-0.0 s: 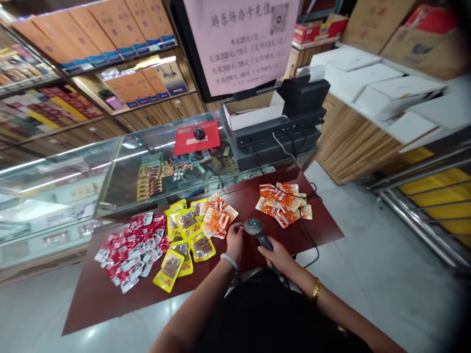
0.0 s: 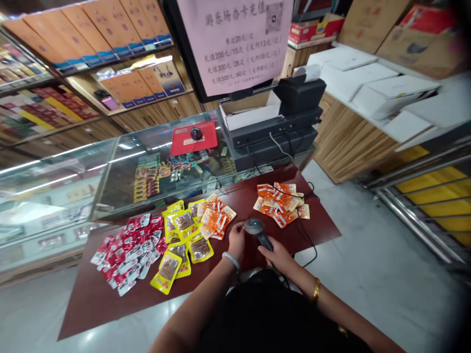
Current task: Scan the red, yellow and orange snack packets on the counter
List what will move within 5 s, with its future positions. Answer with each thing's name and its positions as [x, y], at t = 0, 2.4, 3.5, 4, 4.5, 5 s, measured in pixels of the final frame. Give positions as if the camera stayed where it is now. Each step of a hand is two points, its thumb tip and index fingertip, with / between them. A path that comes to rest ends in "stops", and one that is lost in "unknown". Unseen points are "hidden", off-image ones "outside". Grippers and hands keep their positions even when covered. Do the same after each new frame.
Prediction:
gray handheld barcode scanner: [257, 232] [278, 228] [265, 234] [228, 241] [262, 224] [297, 217]
orange snack packet: hidden [282, 217] [249, 236] [212, 245] [212, 237] [212, 237]
left hand: [247, 226]/[246, 224] [267, 223]/[267, 216] [248, 238]/[245, 237] [209, 242]/[207, 240] [243, 222]/[241, 217] [282, 205]/[281, 209]
right hand: [259, 247]/[259, 241] [278, 242]/[278, 237] [266, 248]/[266, 242] [230, 257]/[231, 250] [263, 237]/[263, 233] [295, 228]/[293, 226]

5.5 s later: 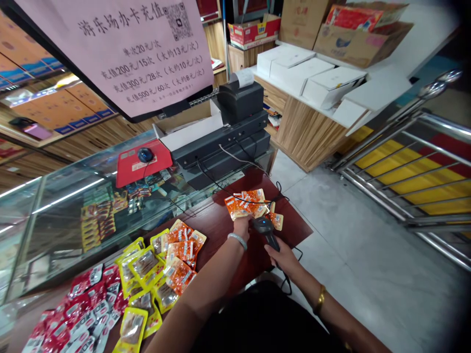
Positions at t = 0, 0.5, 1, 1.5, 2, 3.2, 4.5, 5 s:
gray handheld barcode scanner: [266, 230] [261, 235] [216, 257] [214, 250] [254, 232] [202, 257] [251, 230] [215, 244]
orange snack packet: [255, 210] [239, 221] [188, 245] [187, 246] [191, 241] hidden hidden hidden
orange snack packet: hidden hidden [232, 211] [232, 211] [236, 206] hidden [168, 248] [168, 248]
orange snack packet: hidden hidden hidden hidden hidden [224, 214] [229, 213] [200, 241]
left hand: [253, 212]/[250, 218] [239, 225]/[235, 228] [192, 255]/[191, 259] [197, 245]/[196, 254] [238, 212]/[236, 215] unknown
right hand: [265, 245]/[266, 239] [260, 251]/[261, 243] [219, 276]/[222, 267] [217, 266]/[219, 258] [253, 246]/[254, 238] [204, 274]/[209, 265] [251, 245]/[252, 239] [217, 261]/[221, 254]

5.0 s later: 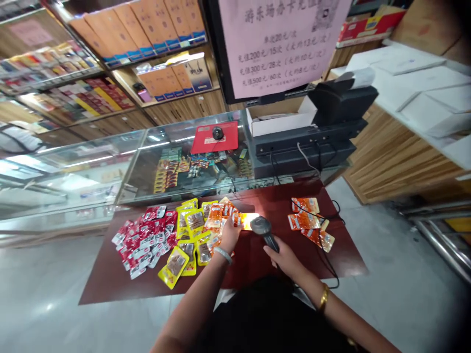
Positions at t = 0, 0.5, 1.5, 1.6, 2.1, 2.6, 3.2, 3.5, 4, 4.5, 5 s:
gray handheld barcode scanner: [264, 230] [250, 235] [315, 237] [314, 237] [280, 230] [243, 239] [272, 233] [305, 234] [316, 238] [283, 235] [245, 238]
orange snack packet: [246, 222] [235, 219] [217, 215] [217, 215] [217, 215] hidden hidden hidden hidden hidden hidden
orange snack packet: [301, 222] [301, 222] [302, 216] [297, 216] [262, 224] [226, 230] [221, 219] [221, 219] [221, 219] [221, 219] hidden
orange snack packet: [305, 205] [305, 205] [305, 205] [305, 205] [305, 205] [305, 205] [305, 205] [305, 205] [304, 201] [263, 220] [233, 235]
right hand: [265, 246]/[266, 242] [251, 251]/[253, 247] [313, 248]/[310, 243] [312, 249]/[310, 243] [282, 245]/[281, 242] [244, 256]/[245, 250] [273, 249]/[272, 246] [304, 248]/[302, 242] [314, 252]/[311, 247] [284, 252]/[283, 248] [246, 255]/[249, 252]

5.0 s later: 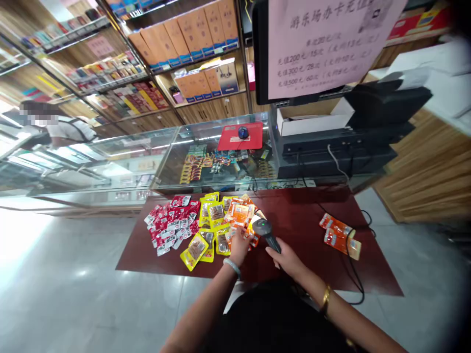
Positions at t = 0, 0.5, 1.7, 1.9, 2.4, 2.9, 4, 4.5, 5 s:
gray handheld barcode scanner: [266, 232] [263, 236] [361, 268] [348, 260] [300, 240] [276, 242] [344, 259] [312, 249] [270, 248]
orange snack packet: [252, 229] [238, 230] [238, 227] [238, 227] [238, 227] [238, 227] [238, 227] [238, 227] hidden
orange snack packet: [343, 243] [343, 243] [334, 231] [322, 231] [280, 235] [258, 238] hidden hidden hidden
orange snack packet: [336, 226] [336, 226] [336, 226] [336, 226] [336, 226] [336, 226] [336, 227] [285, 230] [276, 233]
left hand: [251, 236]/[247, 233] [236, 232]/[230, 230] [333, 240]/[332, 228] [316, 236]/[314, 229] [277, 243]/[275, 236] [253, 245]/[250, 237] [329, 227]/[328, 215] [283, 240]/[282, 233] unknown
right hand: [266, 248]/[268, 246] [265, 251]/[265, 246] [356, 278]/[350, 272] [343, 273]/[340, 267] [301, 254]/[298, 250] [278, 258]/[276, 252] [341, 271]/[337, 267] [313, 265]/[310, 259] [270, 265]/[271, 257]

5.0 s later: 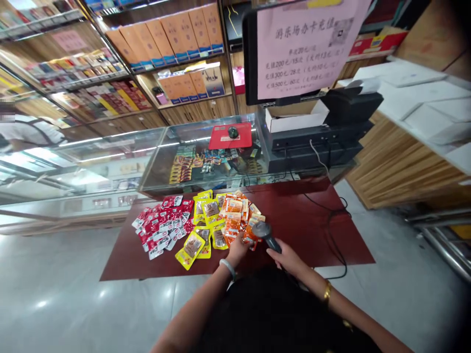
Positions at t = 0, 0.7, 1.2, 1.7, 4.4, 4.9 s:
gray handheld barcode scanner: [266, 234] [273, 236] [301, 227] [309, 228] [286, 224] [299, 225]
orange snack packet: [271, 223] [257, 229] [288, 224] [300, 203] stops
orange snack packet: hidden hidden hidden hidden [265, 225] [279, 219]
right hand: [267, 249]/[267, 243] [274, 251]/[275, 247] [302, 241]/[300, 239] [311, 240]/[308, 239] [289, 237]/[290, 239] [300, 240]/[298, 240]

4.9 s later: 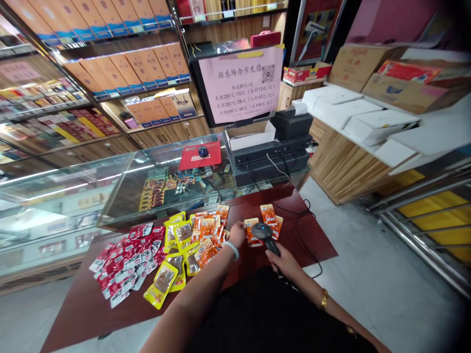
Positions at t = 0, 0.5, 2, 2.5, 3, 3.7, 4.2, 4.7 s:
gray handheld barcode scanner: [266, 235] [276, 237] [235, 249] [252, 235] [261, 238] [228, 254] [228, 255] [241, 249]
orange snack packet: [252, 231] [267, 219] [260, 221] [260, 221] hidden hidden hidden hidden
orange snack packet: hidden hidden [202, 227] [232, 224] [264, 222] stops
orange snack packet: hidden hidden hidden hidden hidden [207, 251] [204, 247] [231, 238]
left hand: [244, 226]/[247, 227] [257, 219]/[255, 215] [212, 235]/[210, 236] unknown
right hand: [266, 250]/[267, 250] [276, 252]/[278, 255] [234, 266]/[240, 267] [251, 250]/[254, 251] [260, 251]/[262, 252] [228, 269]/[230, 264] [229, 270]/[231, 268] [241, 264]/[243, 263]

